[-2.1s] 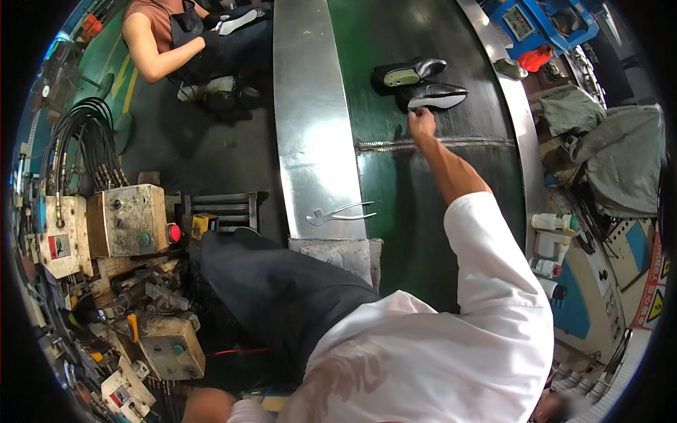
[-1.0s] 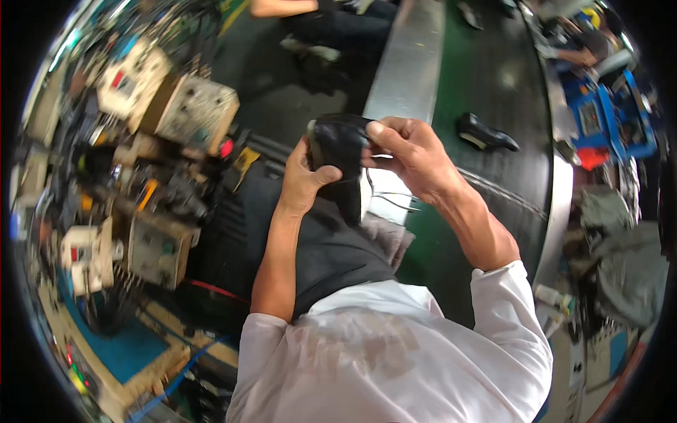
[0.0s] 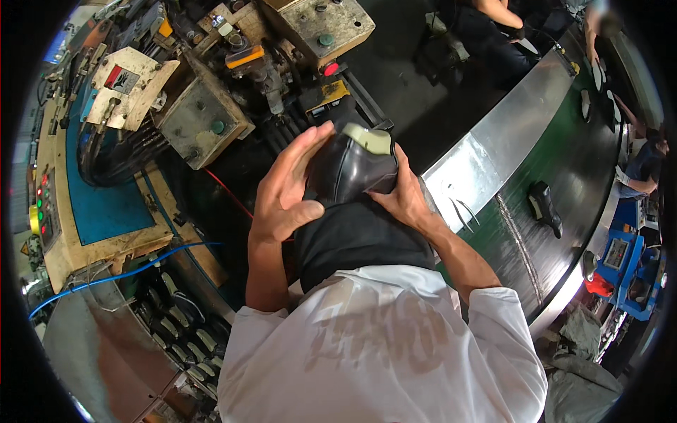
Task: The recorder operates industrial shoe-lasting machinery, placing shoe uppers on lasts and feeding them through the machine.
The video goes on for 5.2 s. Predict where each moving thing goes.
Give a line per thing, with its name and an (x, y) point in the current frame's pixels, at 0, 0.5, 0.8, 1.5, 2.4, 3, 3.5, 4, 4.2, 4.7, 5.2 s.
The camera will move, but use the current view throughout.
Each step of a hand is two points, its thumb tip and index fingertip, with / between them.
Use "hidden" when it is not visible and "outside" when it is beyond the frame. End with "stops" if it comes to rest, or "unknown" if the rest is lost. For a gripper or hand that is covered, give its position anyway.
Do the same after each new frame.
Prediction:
black shoe on a green last with white insole: (353, 167) (355, 179) (356, 155) (369, 153) (218, 20) (209, 21) (195, 2) outside outside stops
black shoe on a green last with white insole: (546, 207) (546, 207) (546, 207) (546, 207) (546, 207) (546, 207) (546, 207) (546, 207) (546, 207) (546, 207) (525, 218)
left hand: (328, 195)/(320, 131) (357, 196)/(351, 145) (336, 129)/(324, 100) (340, 121)/(340, 112) (168, 135)/(156, 125) (127, 135)/(123, 133) (125, 138)/(121, 138) (121, 142)/(120, 142) (124, 140)/(123, 142) (112, 139)/(113, 143) (171, 185)/(165, 181)
right hand: (367, 193)/(390, 140) (364, 199)/(382, 154) (376, 189)/(381, 147) (395, 206)/(374, 176) (245, 58)/(218, 34) (238, 62)/(213, 37) (200, 15)/(188, 2) (198, 16)/(184, 0) (224, 41)/(208, 18) (498, 234)/(502, 229) (533, 234)/(550, 220)

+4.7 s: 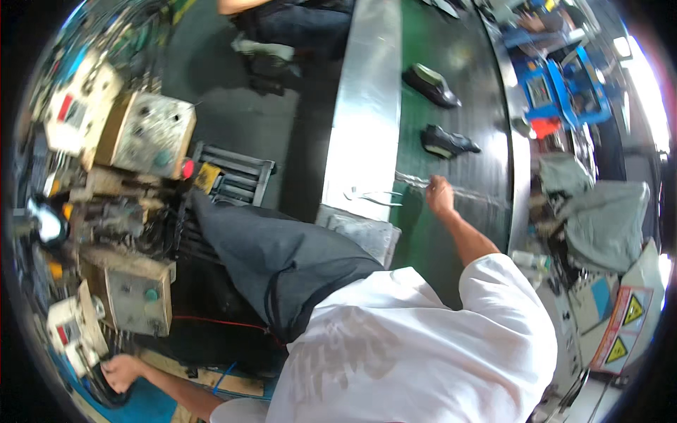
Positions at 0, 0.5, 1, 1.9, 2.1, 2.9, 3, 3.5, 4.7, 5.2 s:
black shoe on a green last with white insole: (47, 222) (47, 222) (47, 222) (47, 222) (47, 222) (47, 222) (47, 222) (47, 222) (93, 223) (147, 336)
black shoe on a green last with white insole: (449, 142) (444, 147) (447, 155) (264, 252) (255, 268) (264, 277) (264, 275) (247, 245) (170, 188) (76, 217)
left hand: (98, 358)/(100, 359) (163, 354)/(156, 354) (215, 250)/(209, 242) (217, 225)/(208, 214) (202, 252)/(193, 242) (288, 285)/(249, 257) (288, 283)/(251, 256) (213, 225)/(194, 208) (82, 229)/(90, 216) (149, 363)/(147, 309)
right hand: (429, 187)/(430, 180) (460, 157)/(466, 134) (445, 176)/(456, 160) (286, 261)/(278, 224) (283, 269)/(263, 222) (282, 264)/(260, 222) (282, 262)/(260, 221) (282, 271)/(253, 215) (229, 221)/(192, 208) (120, 239)/(93, 229)

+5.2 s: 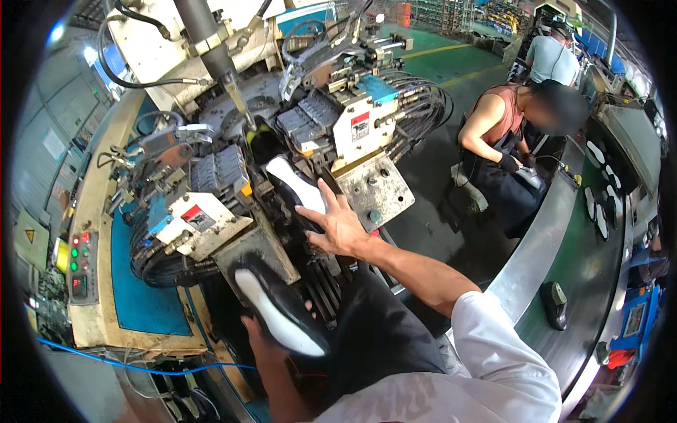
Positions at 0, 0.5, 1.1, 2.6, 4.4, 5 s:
black shoe on a green last with white insole: (279, 309) (300, 372) (316, 342) outside hidden hidden
black shoe on a green last with white insole: (297, 190) (292, 204) (269, 175) (309, 216) stops
clear glass drinking bottle: hidden hidden hidden hidden (52, 307) (73, 277)
left hand: (240, 316)/(279, 290) (271, 364)/(298, 350) (304, 343)/(325, 334) outside unknown
right hand: (313, 238)/(300, 210) (299, 250)/(294, 216) (280, 206)/(272, 181) (355, 290)/(346, 284) (370, 302)/(365, 295) (322, 302)/(314, 293)

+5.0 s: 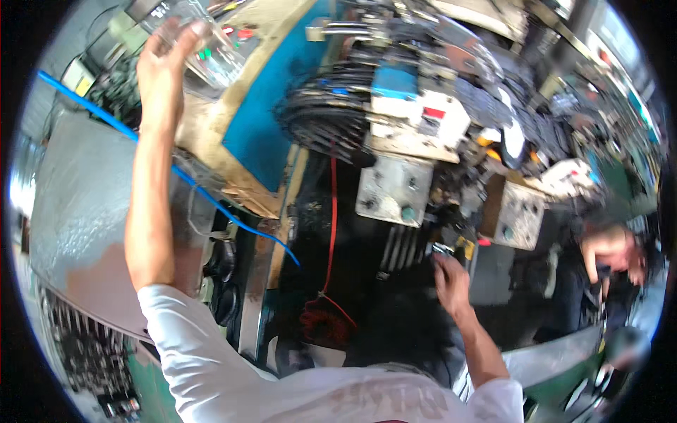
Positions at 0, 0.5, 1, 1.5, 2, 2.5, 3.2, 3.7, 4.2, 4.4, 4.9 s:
clear glass drinking bottle: (209, 55) (484, 304) (487, 319) (481, 305) (546, 369) (577, 403) outside hidden hidden hidden hidden
dark bottle lid with silver rim: (172, 23) (486, 277) (493, 312) (490, 316) (434, 292) stops
left hand: (203, 31)/(189, 24) (490, 320)/(507, 250) (493, 322)/(511, 291) (492, 324)/(505, 295) (437, 301)/(436, 278) (440, 300)/(440, 277) (439, 295)/(441, 275) (439, 297)/(439, 273) (445, 304)/(445, 276) unknown
right hand: (438, 268)/(437, 256) (457, 318)/(490, 278) (465, 320)/(493, 303) (470, 315)/(497, 298) (539, 348)/(581, 341) (578, 378)/(605, 388) unknown

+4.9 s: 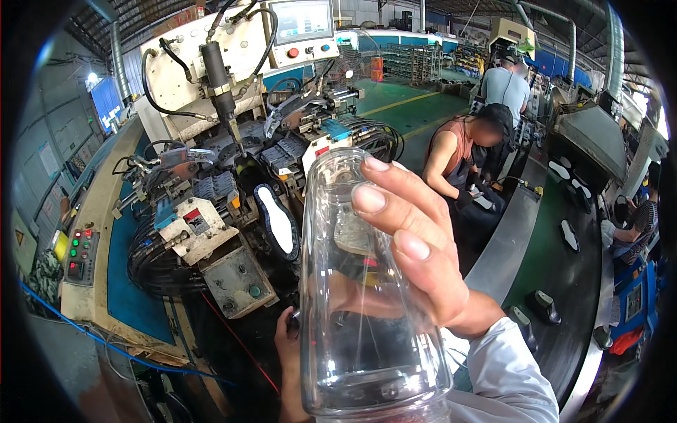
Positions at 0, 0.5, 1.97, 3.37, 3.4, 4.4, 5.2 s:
clear glass drinking bottle: (367, 290) (361, 296) (352, 292) (353, 294) (352, 294) (344, 295) (348, 290)
right hand: (320, 275)/(383, 228) (313, 278)/(380, 235) (308, 269)/(372, 231) (317, 259)/(372, 229) (318, 257)/(372, 229) (325, 241)/(370, 225) (322, 239)/(379, 218)

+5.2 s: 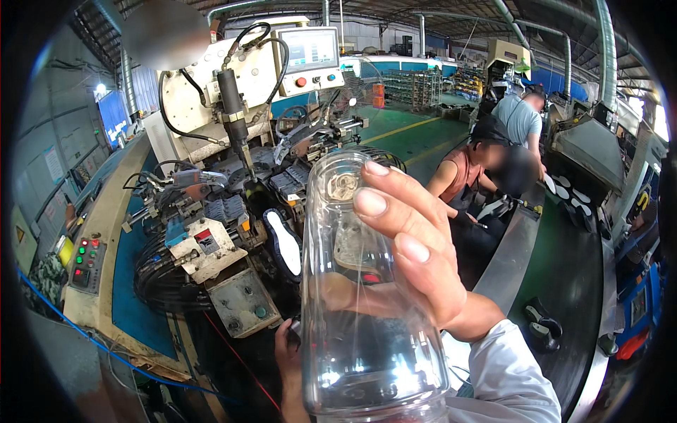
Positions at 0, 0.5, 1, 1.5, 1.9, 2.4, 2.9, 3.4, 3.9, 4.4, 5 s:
black shoe on a green last with white insole: (284, 242) (284, 242) (284, 242) (284, 242) (284, 242) (284, 242) (284, 242) (284, 242) (284, 242) (313, 209) (263, 401)
clear glass drinking bottle: (367, 292) (361, 333) (344, 258) (348, 286) (342, 320) (151, 277) (42, 280) hidden hidden hidden hidden
dark bottle lid with silver rim: (295, 333) (269, 323) (309, 220) (319, 250) (310, 276) (104, 242) hidden hidden hidden hidden hidden
left hand: (312, 340)/(292, 321) (276, 341)/(242, 300) (310, 222)/(303, 195) (323, 262)/(329, 226) (296, 298)/(309, 239) (132, 272)/(129, 261) unknown
right hand: (343, 254)/(392, 232) (343, 324)/(348, 261) (343, 295)/(347, 250) (354, 310)/(344, 277) (368, 323)/(312, 321) (292, 325)/(286, 322) (355, 354)/(355, 355) (345, 361)/(346, 359) (353, 351)/(351, 352) (361, 344)/(355, 345) (284, 353)/(282, 348)

